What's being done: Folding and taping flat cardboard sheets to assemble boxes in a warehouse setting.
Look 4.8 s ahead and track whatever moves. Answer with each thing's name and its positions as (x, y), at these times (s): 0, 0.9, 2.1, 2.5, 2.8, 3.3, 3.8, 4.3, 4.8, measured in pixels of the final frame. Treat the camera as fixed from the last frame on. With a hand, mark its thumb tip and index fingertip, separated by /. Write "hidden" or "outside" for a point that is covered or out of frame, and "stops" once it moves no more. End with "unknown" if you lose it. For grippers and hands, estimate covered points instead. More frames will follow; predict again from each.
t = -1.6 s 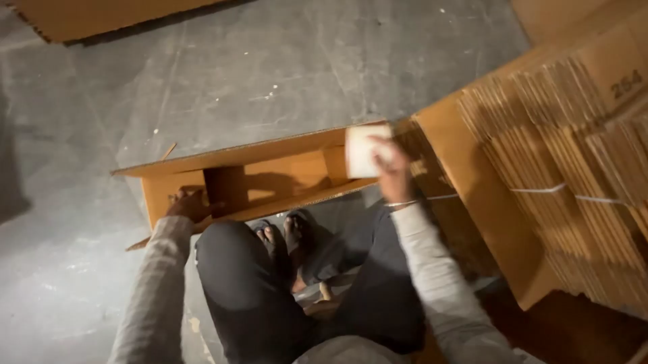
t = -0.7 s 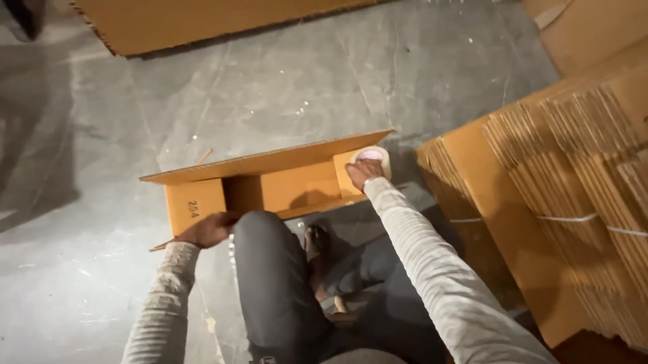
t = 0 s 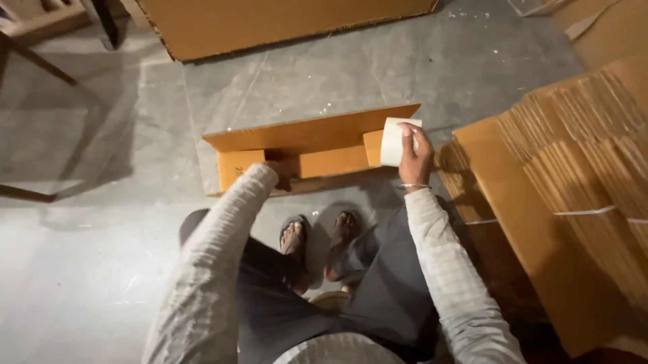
long narrow cardboard box: (312, 154) (319, 150) (328, 139) (321, 135) (323, 146) (311, 164) (292, 136) (292, 136) (288, 160)
roll of clear packing tape: (400, 142) (383, 160) (349, 146) (359, 166) (385, 147) (365, 157) (361, 157) (369, 150) (366, 150)
left hand: (297, 183)/(293, 175) (302, 179)/(306, 179) (321, 140)/(320, 134) (332, 175)/(325, 146) (324, 179)/(329, 158) (316, 195)/(316, 176) (356, 138)/(355, 139) (331, 119)/(328, 123) (340, 134)/(329, 139)
right hand: (406, 129)/(401, 126) (387, 158)/(383, 153) (337, 161)/(330, 153) (355, 165)/(352, 163) (388, 127)/(382, 132) (366, 137)/(363, 138) (363, 151)/(359, 135) (365, 143)/(370, 131) (361, 142)/(366, 135)

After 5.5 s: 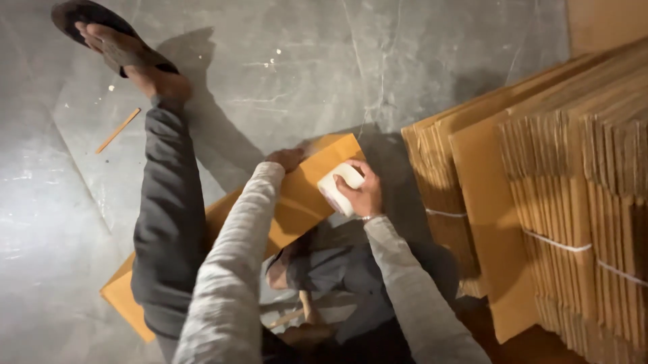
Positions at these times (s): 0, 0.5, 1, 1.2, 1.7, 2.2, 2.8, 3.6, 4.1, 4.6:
long narrow cardboard box: (238, 227) (253, 207) (258, 198) (260, 198) (250, 202) (250, 202) (243, 191) (289, 195) (285, 193) (270, 193)
roll of clear packing tape: (343, 189) (342, 186) (343, 208) (339, 206) (343, 217) (347, 228) (343, 236) (314, 200) (352, 184) (348, 177)
left hand: (306, 159)/(301, 155) (320, 200)/(295, 158) (320, 202)/(295, 155) (324, 205)/(297, 159) (364, 218)/(370, 208) (353, 202)/(354, 202) (334, 192)/(341, 180) (346, 133)/(327, 121) (336, 132)/(315, 101) (296, 166)/(268, 150)
right hand: (335, 177)/(346, 163) (338, 182)/(339, 177) (341, 207)/(346, 198) (334, 202)/(338, 192) (340, 205)/(343, 197) (345, 207)/(346, 207) (346, 222)/(347, 216) (330, 184)/(326, 182) (329, 187)/(339, 173) (319, 174)/(326, 161)

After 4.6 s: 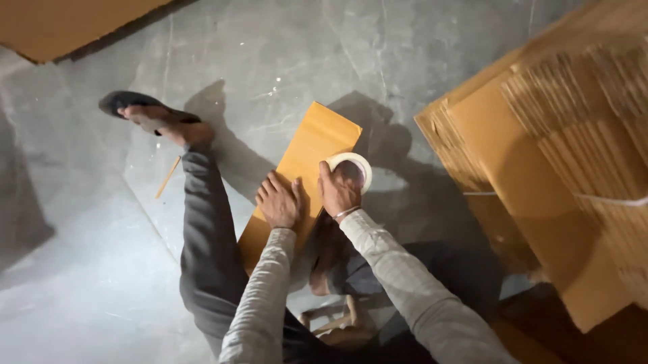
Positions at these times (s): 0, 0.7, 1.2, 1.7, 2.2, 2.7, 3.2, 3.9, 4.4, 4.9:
long narrow cardboard box: (281, 210) (274, 220) (318, 149) (320, 180) (285, 219) (318, 191) (322, 181) (323, 173) (325, 178) (337, 178)
roll of clear packing tape: (348, 174) (348, 163) (381, 253) (333, 276) (317, 302) (303, 268) (306, 262) (300, 254) (330, 250) (338, 253)
left hand: (297, 178)/(269, 171) (290, 177)/(261, 170) (300, 156)/(276, 134) (291, 258)/(262, 237) (254, 253)/(256, 248) (264, 219)/(256, 223) (271, 228)/(266, 229) (281, 245)/(261, 234) (310, 269)/(253, 244) (313, 271)/(256, 244)
right hand: (319, 179)/(322, 165) (325, 174)/(321, 159) (376, 250)/(378, 235) (327, 275)/(323, 252) (313, 307)/(304, 256) (293, 263)/(293, 237) (298, 253)/(299, 233) (292, 248)/(296, 230) (311, 254)/(317, 240) (323, 254)/(338, 241)

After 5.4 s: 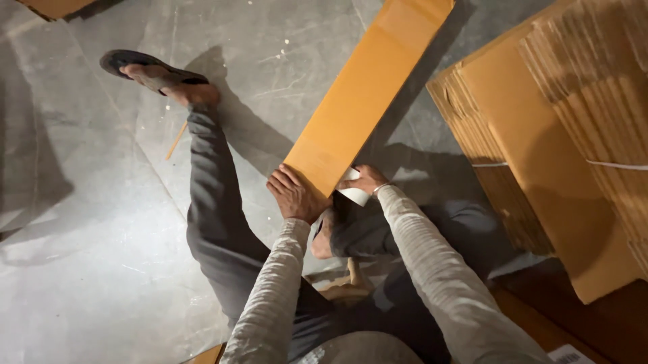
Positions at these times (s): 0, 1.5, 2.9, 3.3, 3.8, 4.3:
long narrow cardboard box: (362, 101) (310, 85) (315, 71) (308, 83) (315, 83) (311, 75)
roll of clear packing tape: (354, 186) hidden (350, 177) (339, 162) (327, 221) (331, 175)
left hand: (330, 193)/(281, 166) (338, 166)/(339, 158) (289, 117)/(258, 105) (296, 129)/(284, 133) (293, 130)/(291, 129) (283, 125)/(265, 123)
right hand: (340, 187)/(348, 176) (323, 175)/(327, 170) (351, 166)/(352, 157) (341, 149)/(340, 144) (323, 205)/(324, 203) (336, 159)/(335, 154)

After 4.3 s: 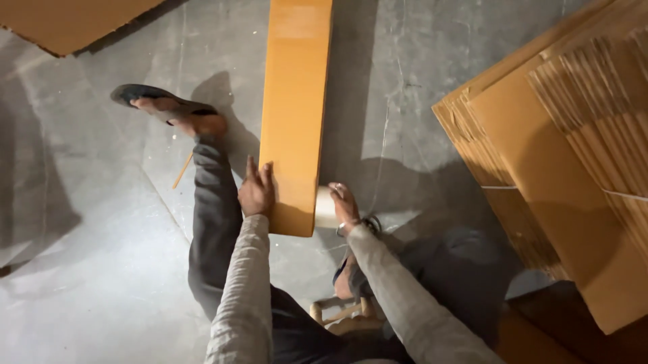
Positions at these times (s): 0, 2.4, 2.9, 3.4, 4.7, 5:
long narrow cardboard box: (296, 111) outside outside outside hidden hidden
roll of clear packing tape: (327, 206) hidden hidden (354, 187) (444, 347) (467, 349)
left hand: (269, 167)/(253, 165) outside outside outside (434, 331)/(455, 299) (547, 350)/(559, 329)

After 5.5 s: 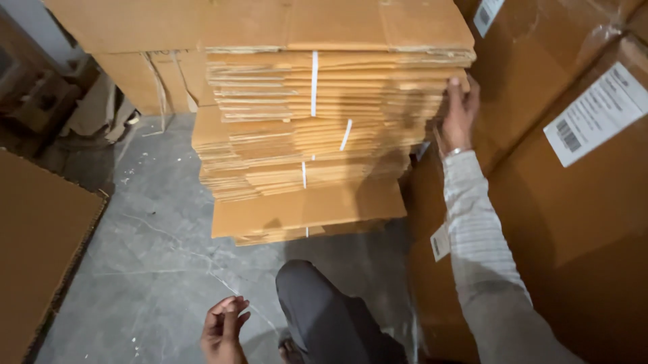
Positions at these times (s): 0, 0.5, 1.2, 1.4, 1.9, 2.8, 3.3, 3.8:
roll of clear packing tape: (231, 321) (242, 297) (232, 260) outside outside outside outside outside
bundle of flat cardboard sheets: (334, 45) (250, 54) (233, 52) (227, 120) (141, 340) outside stops
left hand: (230, 306)/(231, 299) (254, 180)/(263, 175) (203, 147)/(222, 137) (119, 261)/(149, 227) outside outside outside outside
right hand: (457, 79)/(460, 70) (341, 156)/(356, 113) (339, 173)/(338, 152) (370, 160)/(353, 159) (307, 248)/(269, 218) outside (210, 305)/(213, 301) (212, 311)/(219, 309)

